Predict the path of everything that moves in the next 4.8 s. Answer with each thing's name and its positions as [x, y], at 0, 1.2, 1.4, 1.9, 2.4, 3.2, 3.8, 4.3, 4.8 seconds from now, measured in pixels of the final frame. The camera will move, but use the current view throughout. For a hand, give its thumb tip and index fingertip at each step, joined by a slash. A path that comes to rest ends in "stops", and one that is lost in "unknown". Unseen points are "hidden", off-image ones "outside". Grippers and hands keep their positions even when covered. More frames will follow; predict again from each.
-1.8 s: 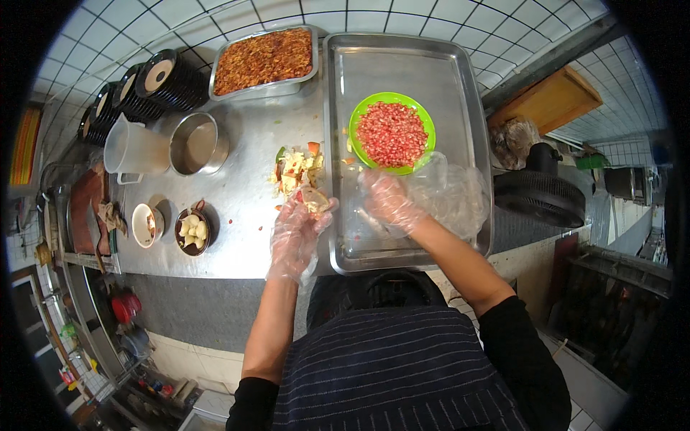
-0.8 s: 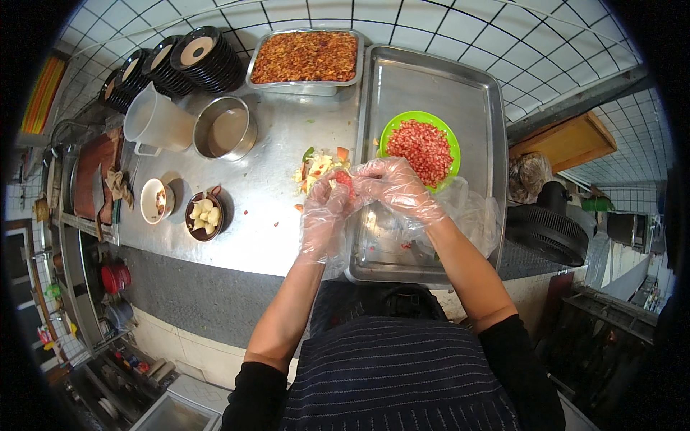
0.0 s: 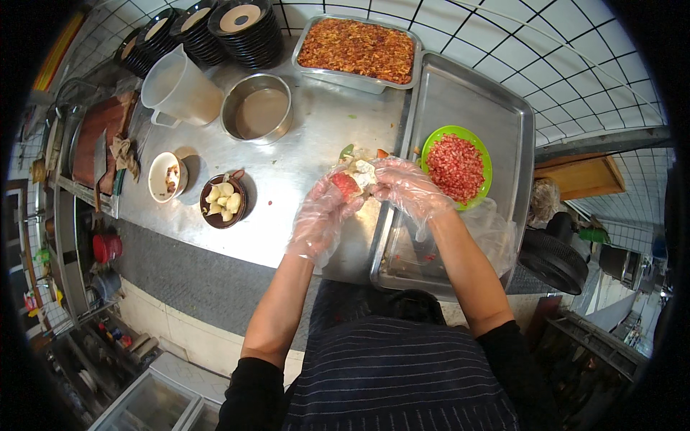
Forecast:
pomegranate piece: [347, 184] [373, 176] [411, 167] [455, 169] stops
left hand: [343, 187]/[345, 169] [379, 185]/[380, 171] [418, 171]/[419, 164] [458, 166]/[454, 162] [455, 166]/[449, 161] [444, 169]/[439, 163] [452, 174]/[446, 162] [453, 177]/[454, 161] [450, 176]/[451, 156]
right hand: [380, 173]/[372, 169] [381, 176]/[382, 167] [424, 166]/[424, 165] [470, 162]/[463, 163] [462, 165]/[457, 164] [455, 173]/[451, 166] [458, 171]/[452, 168] [457, 169]/[454, 164] [462, 171]/[458, 162]

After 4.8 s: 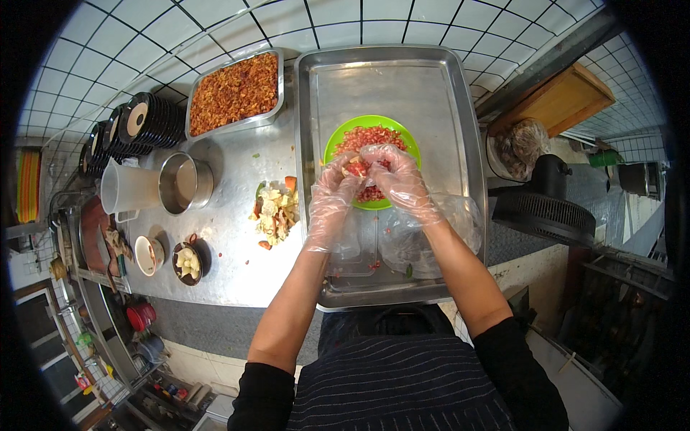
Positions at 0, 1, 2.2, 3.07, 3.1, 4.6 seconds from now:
pomegranate piece: [356, 168] [363, 172] [278, 207] [345, 181] [347, 180] [365, 167]
left hand: [357, 178]/[354, 155] [351, 178]/[351, 161] [256, 207]/[262, 200] [336, 184]/[342, 179] [340, 184]/[346, 179] [372, 186]/[362, 155]
right hand: [374, 165]/[366, 157] [365, 180]/[367, 158] [286, 210]/[275, 194] [363, 184]/[362, 175] [365, 183]/[364, 174] [374, 167]/[370, 166]

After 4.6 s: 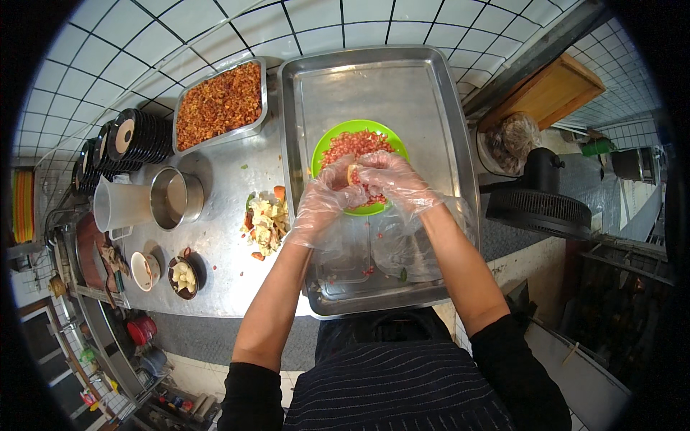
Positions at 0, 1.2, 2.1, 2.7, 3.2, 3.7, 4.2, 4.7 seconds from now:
left hand: [361, 192]/[350, 161] [358, 192]/[349, 164] [360, 191]/[348, 161] [362, 194]/[347, 162] [357, 189]/[353, 168] [358, 194]/[347, 163] [361, 198]/[351, 163] [355, 189]/[358, 178]

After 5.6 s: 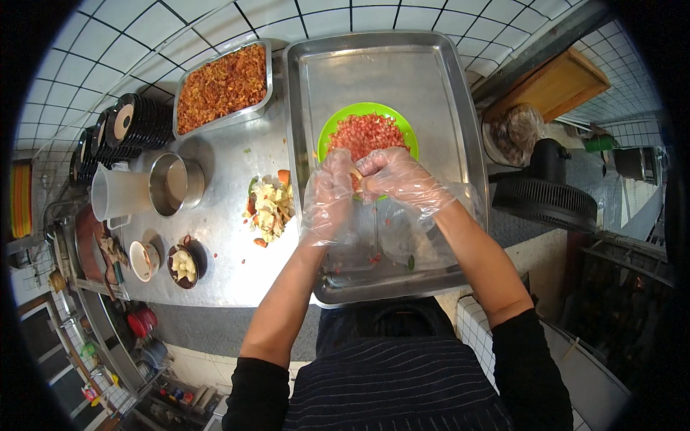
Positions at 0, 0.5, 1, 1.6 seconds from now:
pomegranate piece: [356, 179] [355, 184] [355, 185] [347, 163]
left hand: [343, 157]/[352, 164] [345, 156]/[355, 167] [343, 154]/[356, 171] [327, 147]/[346, 150]
right hand: [362, 187]/[359, 183] [367, 187]/[363, 185] [367, 187]/[364, 184] [348, 169]/[351, 151]

